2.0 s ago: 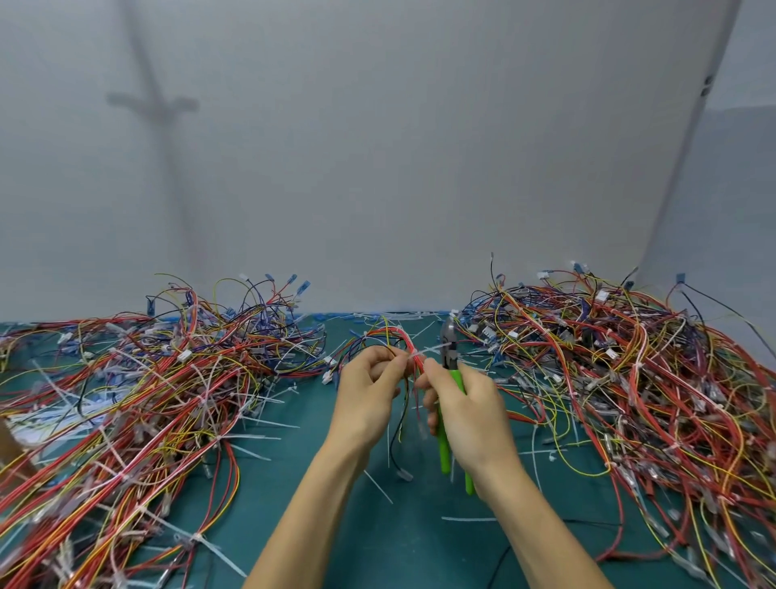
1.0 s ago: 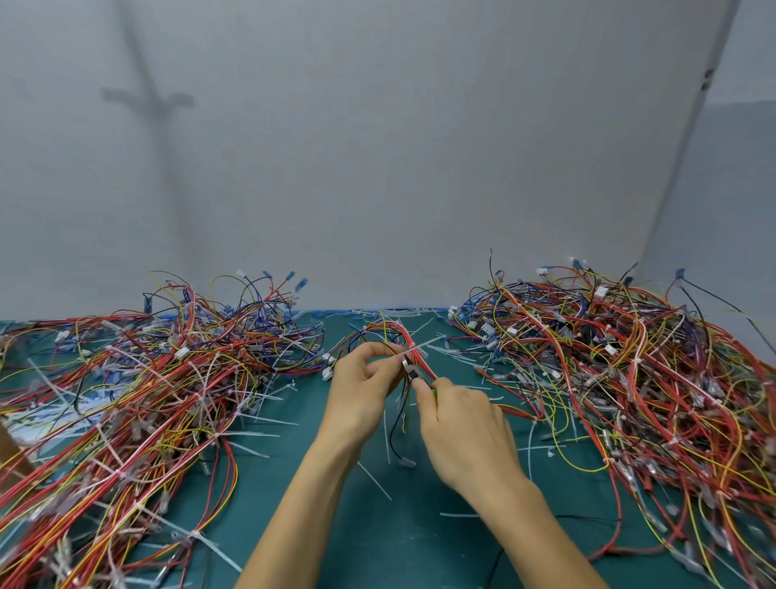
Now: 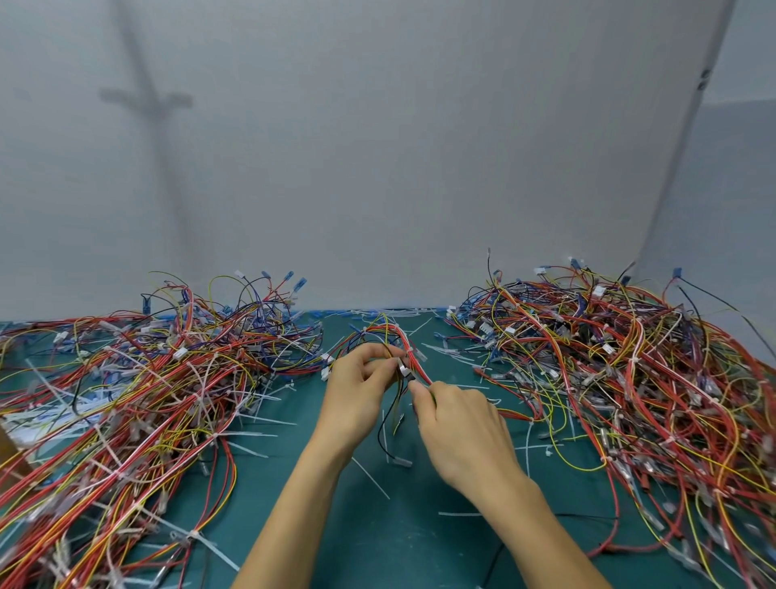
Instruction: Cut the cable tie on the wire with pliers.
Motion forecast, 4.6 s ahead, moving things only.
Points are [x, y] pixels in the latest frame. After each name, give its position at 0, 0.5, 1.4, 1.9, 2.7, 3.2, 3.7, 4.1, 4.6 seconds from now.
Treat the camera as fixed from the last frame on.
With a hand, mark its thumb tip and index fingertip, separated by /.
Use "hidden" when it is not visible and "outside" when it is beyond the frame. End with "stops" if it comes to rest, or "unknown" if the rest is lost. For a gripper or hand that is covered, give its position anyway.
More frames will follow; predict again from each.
green-handled cutting pliers: [430, 397] [458, 371] [439, 403] [442, 381] [428, 388] [428, 390] [457, 377] [435, 393] [484, 384]
red and yellow wire harness: [409, 351] [413, 342] [396, 363] [390, 363] [397, 359] [400, 359] [386, 367] [377, 364] [439, 321]
left hand: [393, 359]/[404, 357] [380, 356]/[390, 350] [394, 350]/[394, 342] [381, 345]/[379, 337] [393, 348]/[390, 342] [398, 352]/[394, 346] [376, 334]/[377, 337] [362, 335]/[375, 320] [333, 328]/[336, 336]
right hand: [413, 374]/[426, 410] [423, 361]/[444, 361] [406, 384]/[408, 392] [419, 363]/[428, 390] [411, 374]/[423, 398] [417, 371]/[430, 405] [428, 368]/[438, 389] [399, 404]/[410, 405] [454, 357]/[454, 362]

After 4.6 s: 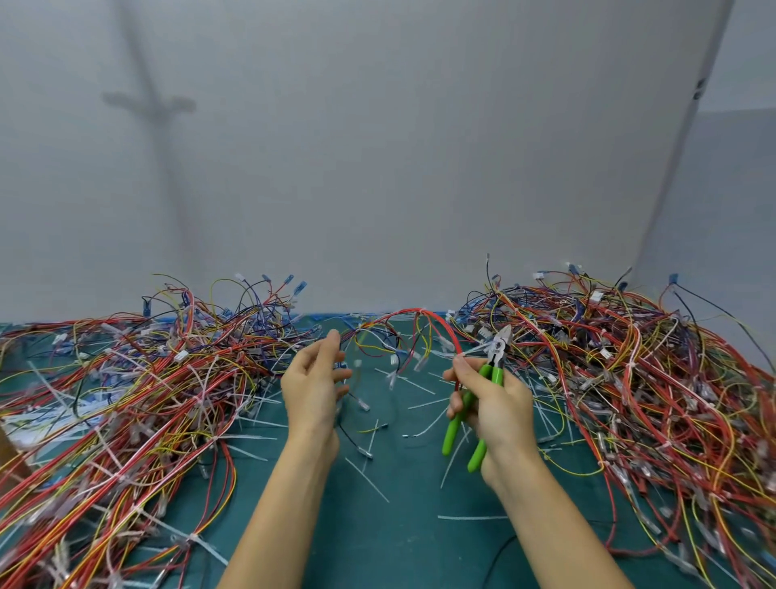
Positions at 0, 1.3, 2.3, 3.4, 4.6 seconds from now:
green-handled cutting pliers: [483, 389] [469, 395] [431, 389] [434, 391] [466, 394]
red and yellow wire harness: [439, 325] [423, 368] [396, 349] [399, 352] [431, 351]
left hand: [333, 332]/[336, 340] [425, 367]/[431, 371] [397, 347]/[410, 348] [394, 352]/[405, 347] [393, 351]/[416, 375]
right hand: [453, 361]/[453, 366] [440, 366]/[441, 372] [417, 374]/[423, 400] [423, 367]/[432, 413] [438, 369]/[437, 366]

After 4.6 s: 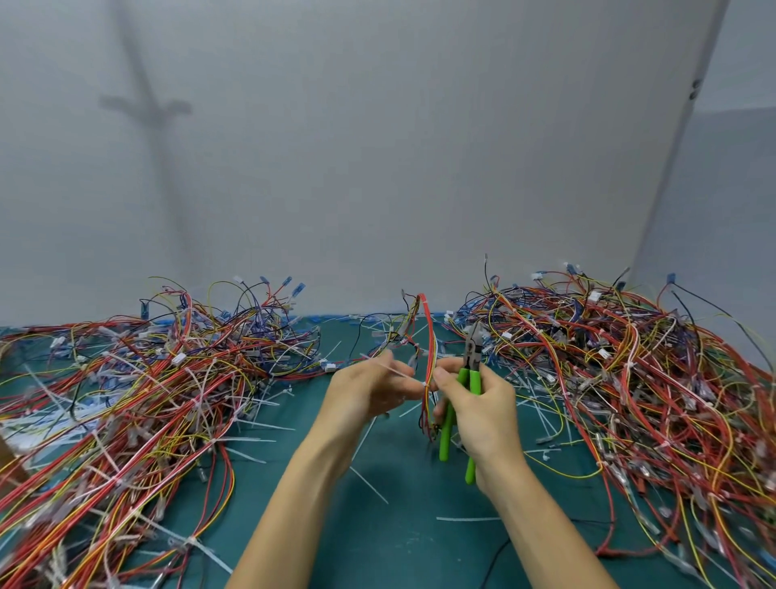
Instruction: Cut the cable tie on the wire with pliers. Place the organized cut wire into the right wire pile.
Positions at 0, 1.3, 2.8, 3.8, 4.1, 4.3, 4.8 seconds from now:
green-handled cutting pliers: [464, 395] [463, 385] [425, 390] [449, 401] [474, 437] [474, 437] [476, 447]
red and yellow wire harness: [429, 352] [415, 343] [396, 333] [370, 318] [351, 316] [350, 318] [405, 371]
left hand: [391, 352]/[415, 376] [412, 370]/[417, 375] [399, 353]/[387, 347] [349, 342]/[349, 336] [314, 346]/[319, 337] [311, 343]/[316, 346] [395, 378]/[395, 399]
right hand: [436, 370]/[435, 367] [420, 368]/[428, 385] [418, 374]/[418, 412] [434, 385]/[447, 403] [433, 415]/[453, 407] [430, 414]/[449, 406] [454, 370]/[434, 377]

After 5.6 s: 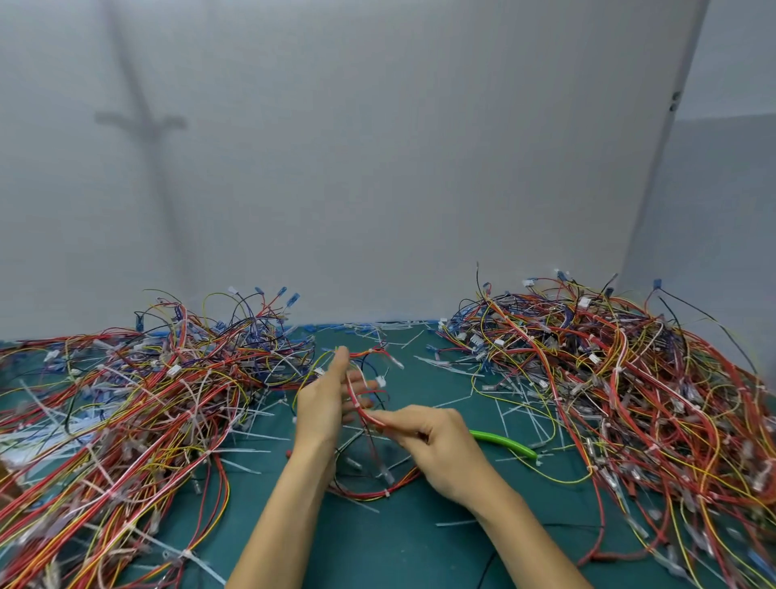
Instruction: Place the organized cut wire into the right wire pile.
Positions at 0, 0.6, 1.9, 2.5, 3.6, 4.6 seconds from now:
red and yellow wire harness: [369, 423] [389, 395] [400, 422] [369, 417] [325, 407] [337, 414]
left hand: [346, 352]/[365, 375] [386, 368]/[390, 353] [422, 397]/[426, 405] [363, 364]/[383, 357] [291, 347]/[305, 331] [316, 348]/[339, 337]
right hand: [386, 426]/[363, 404] [448, 368]/[445, 372] [434, 365]/[429, 367] [415, 399]/[401, 387] [415, 392]/[407, 400] [455, 368]/[439, 377]

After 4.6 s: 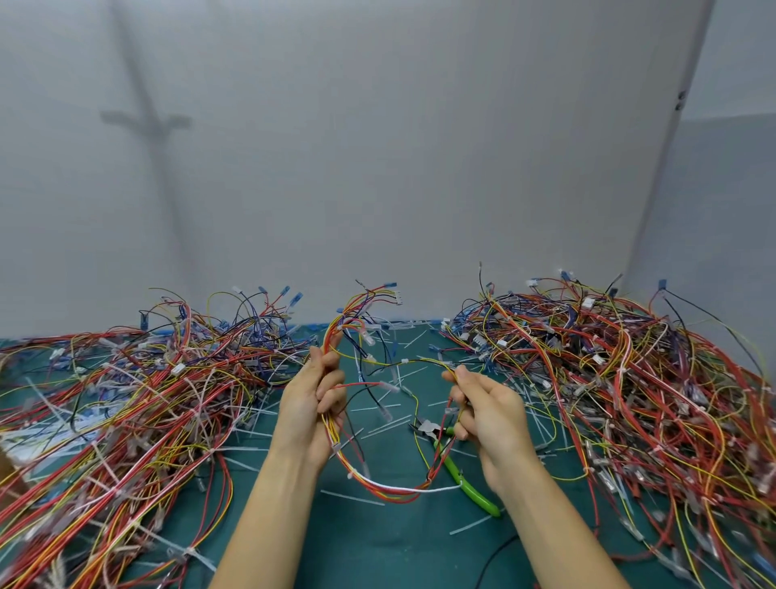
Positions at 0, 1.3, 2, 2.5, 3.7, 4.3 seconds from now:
red and yellow wire harness: [339, 413] [394, 373] [408, 329] [419, 330] [430, 385] [515, 357]
left hand: [319, 347]/[342, 337] [342, 339]/[347, 330] [327, 333]/[348, 329] [320, 333]/[340, 336] [426, 384]/[428, 330] [372, 379]/[374, 359]
right hand: [458, 368]/[442, 377] [425, 399]/[390, 398] [436, 370]/[422, 352] [439, 371]/[420, 356] [429, 373]/[421, 365] [540, 280]/[542, 269]

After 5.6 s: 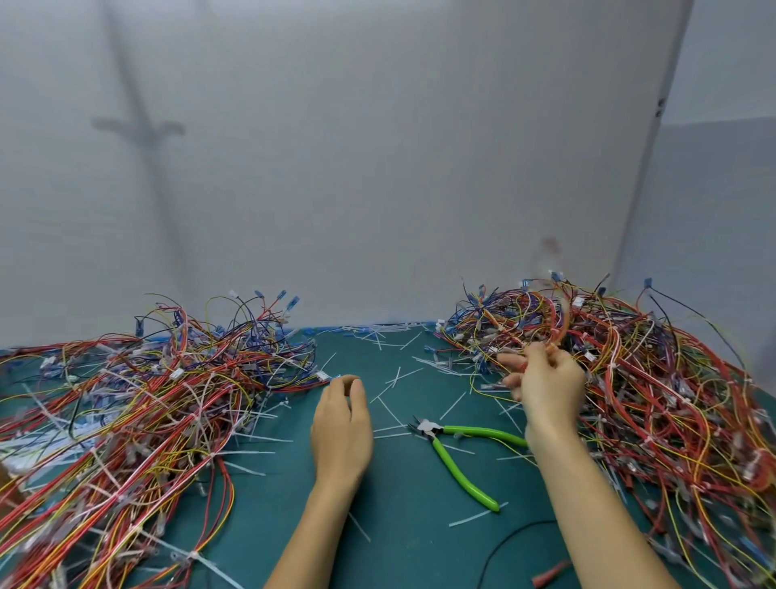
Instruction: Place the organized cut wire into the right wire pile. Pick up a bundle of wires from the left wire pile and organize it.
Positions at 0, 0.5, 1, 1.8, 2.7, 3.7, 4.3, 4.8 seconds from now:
red and yellow wire harness: [555, 352] [553, 391] stops
red wire bundle with long white cable ties: hidden hidden hidden hidden [152, 422] [152, 422] [164, 413] [199, 410]
left hand: [354, 382]/[362, 383] [354, 384]/[367, 389] [349, 392]/[353, 382] [285, 368]/[263, 349] [203, 375]/[203, 361] [211, 378]/[189, 367] [224, 364]/[212, 361] [296, 396]/[300, 392]
right hand: [535, 343]/[521, 350] [537, 408]/[534, 405] [485, 391]/[490, 391] [416, 391]/[417, 379] [407, 409]/[399, 398] [404, 415]/[389, 407] stops

